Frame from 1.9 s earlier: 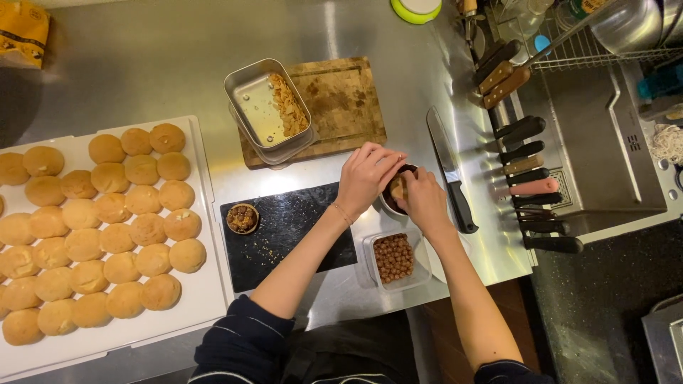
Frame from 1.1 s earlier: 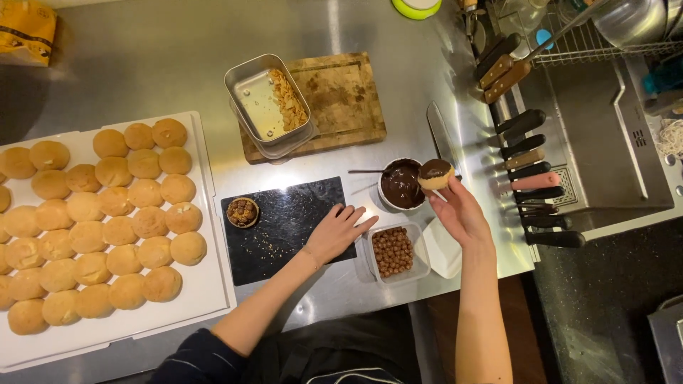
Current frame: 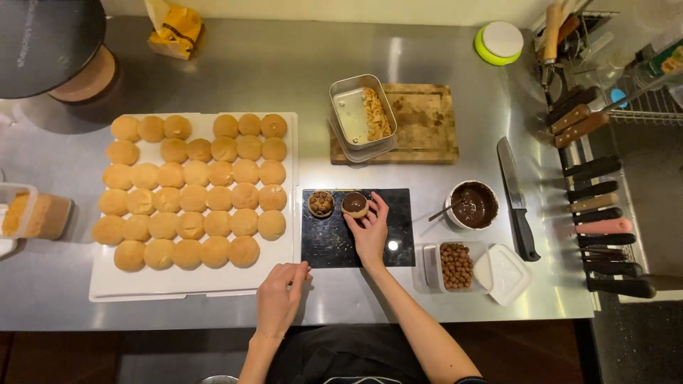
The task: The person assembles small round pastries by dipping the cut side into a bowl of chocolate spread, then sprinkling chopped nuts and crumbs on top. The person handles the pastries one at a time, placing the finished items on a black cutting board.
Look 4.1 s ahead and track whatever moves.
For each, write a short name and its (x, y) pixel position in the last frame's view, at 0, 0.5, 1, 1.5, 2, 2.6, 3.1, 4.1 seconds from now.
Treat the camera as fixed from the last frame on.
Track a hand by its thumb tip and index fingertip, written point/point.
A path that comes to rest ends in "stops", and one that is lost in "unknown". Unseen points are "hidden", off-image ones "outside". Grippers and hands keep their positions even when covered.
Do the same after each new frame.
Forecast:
left hand: (305, 267)/(310, 282) (313, 251)/(314, 255) (294, 229)/(312, 233) (320, 205)/(323, 202) (343, 213)/(348, 208) (326, 281)/(334, 273) (348, 231)/(350, 227) (343, 244)/(350, 230)
right hand: (345, 216)/(371, 194) (349, 233)/(378, 192) (390, 135)/(385, 125) (366, 160)/(368, 151) (357, 207)/(351, 195) (366, 194)/(363, 189) (356, 274)/(360, 271) (377, 198)/(375, 193)

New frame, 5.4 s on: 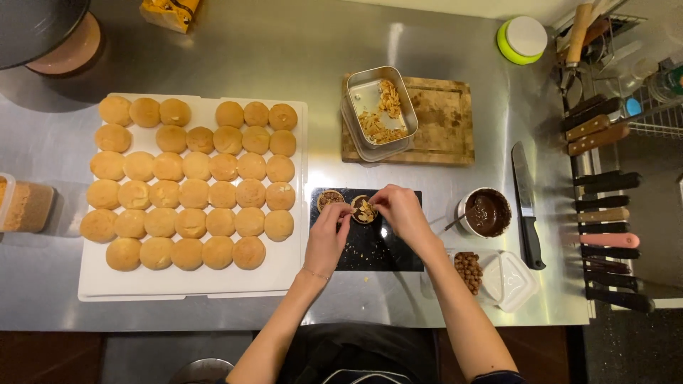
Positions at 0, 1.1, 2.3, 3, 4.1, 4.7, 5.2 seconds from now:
left hand: (348, 217)/(352, 212) (334, 235)/(330, 225) (330, 238)/(330, 229) (319, 244)/(320, 234) (315, 234)/(316, 225) (312, 250)/(314, 243) (313, 253)/(316, 246)
right hand: (374, 207)/(370, 203) (392, 129)/(390, 117) (369, 202)/(365, 198) (395, 157)/(393, 155) (380, 161)/(380, 157) (373, 211)/(373, 208) (374, 202)/(371, 199)

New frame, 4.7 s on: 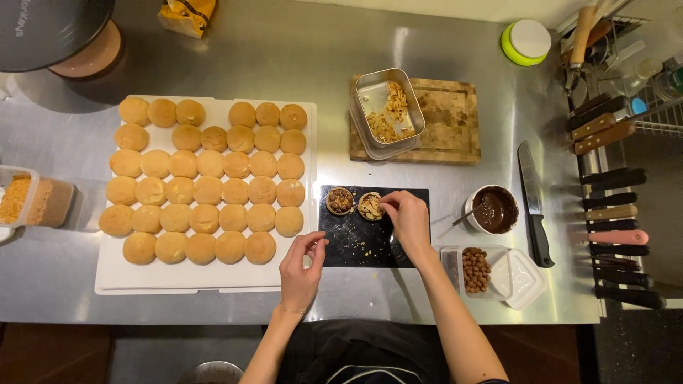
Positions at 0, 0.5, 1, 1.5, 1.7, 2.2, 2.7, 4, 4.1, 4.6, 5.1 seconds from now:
small round pastry: (267, 139) (267, 139) (267, 139) (267, 139) (267, 139) (267, 139) (277, 139) (358, 257) (399, 268) (533, 216) (491, 207)
chocolate-coated metal spoon: (465, 215) (465, 215) (465, 215) (465, 215) (465, 215) (465, 215) (465, 215) (465, 215) (465, 215) (465, 215) (464, 201)
left hand: (322, 241)/(324, 234) (323, 244)/(326, 238) (320, 256)/(315, 245) (246, 243)/(234, 227) (204, 233)/(188, 215) (121, 236)/(110, 218) (82, 232)/(69, 217) (342, 236)/(376, 243) (386, 251)/(406, 254) (463, 219)/(450, 207) (456, 210)/(456, 210)
right hand: (381, 206)/(381, 203) (382, 198)/(379, 194) (396, 219)/(400, 204) (407, 227)/(405, 209) (377, 234)/(391, 217) (287, 153)/(313, 132) (274, 148)/(287, 127) (348, 279)/(374, 236) (389, 291)/(411, 249) (524, 230)/(547, 202) (486, 218)/(494, 196)

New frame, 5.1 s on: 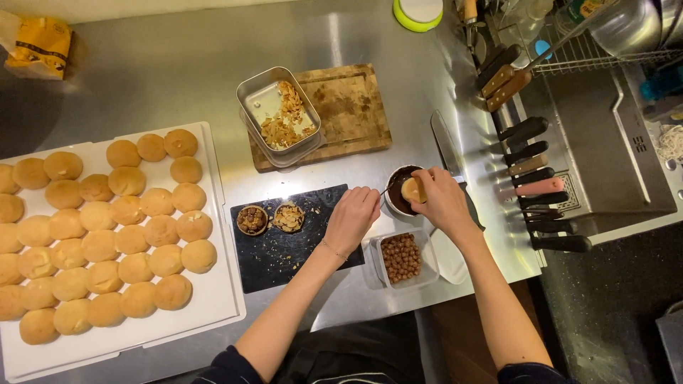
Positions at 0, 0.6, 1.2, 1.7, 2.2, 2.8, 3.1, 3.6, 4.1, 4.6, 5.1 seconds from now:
small round pastry: (413, 190) (406, 190) (424, 187) (427, 214) (268, 268) (266, 259) stops
chocolate-coated metal spoon: (382, 192) (383, 189) (383, 198) (385, 205) (387, 212) stops
left hand: (376, 203)/(376, 203) (372, 204)/(374, 205) (374, 209)/(366, 205) (451, 259)/(404, 188) (290, 274)/(258, 249) (283, 283)/(253, 258) (263, 288)/(240, 264) (255, 269)/(258, 259) (259, 278)/(257, 267) (269, 276)/(262, 275) (268, 264)/(262, 266)
right hand: (412, 202)/(415, 178) (409, 203)/(412, 180) (423, 194)/(437, 176) (410, 224)/(457, 214) (343, 237)/(342, 217) (294, 140)/(289, 123) (289, 131)/(284, 131) (276, 265)/(273, 260) (272, 253)/(267, 249) (300, 132)/(293, 124) (290, 135)/(290, 131)

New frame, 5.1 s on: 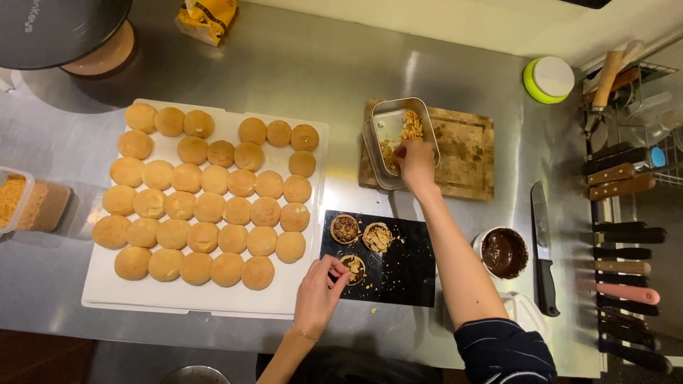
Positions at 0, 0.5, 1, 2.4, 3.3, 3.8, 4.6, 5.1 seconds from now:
left hand: (348, 274)/(343, 275) (345, 266)/(339, 265) (330, 278)/(328, 272) (322, 269)/(330, 250) (326, 280)/(329, 250) (333, 266)/(334, 238) (328, 292)/(333, 275) (323, 295)/(331, 279)
right hand: (394, 158)/(396, 154) (375, 248)/(375, 239) (356, 275)/(354, 268) (360, 276)/(361, 263) (370, 311)/(371, 309) (375, 318)/(368, 312) (369, 366)/(362, 357) (368, 270)/(366, 264)

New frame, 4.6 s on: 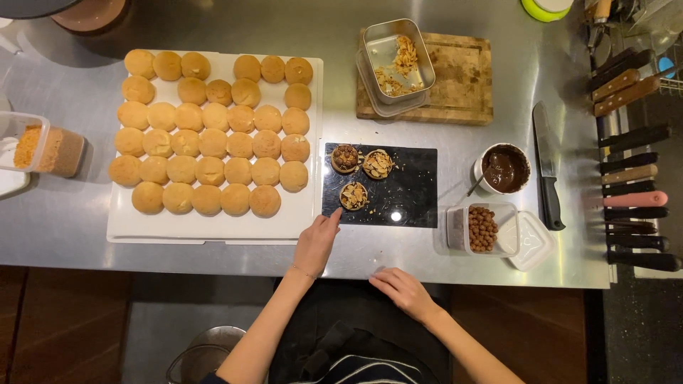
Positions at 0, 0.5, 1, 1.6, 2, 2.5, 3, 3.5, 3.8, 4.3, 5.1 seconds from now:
left hand: (336, 226)/(339, 209) (332, 228)/(337, 212) (333, 227)/(338, 216) (315, 229)/(318, 217) (329, 241)/(337, 225) (351, 276)/(350, 259) (348, 256)/(351, 244) (341, 203)/(341, 186) (340, 200)/(339, 183) (305, 208)/(294, 188) (327, 222)/(333, 205)
right hand: (379, 286)/(371, 277) (371, 192)/(369, 188) (366, 226)/(363, 213) (361, 196)/(359, 194) (374, 193)/(371, 188) (369, 233)/(367, 219) (379, 216)/(377, 216) (400, 190)/(396, 182) (406, 175)/(406, 165) (399, 174)/(402, 173) (383, 188)/(372, 181)

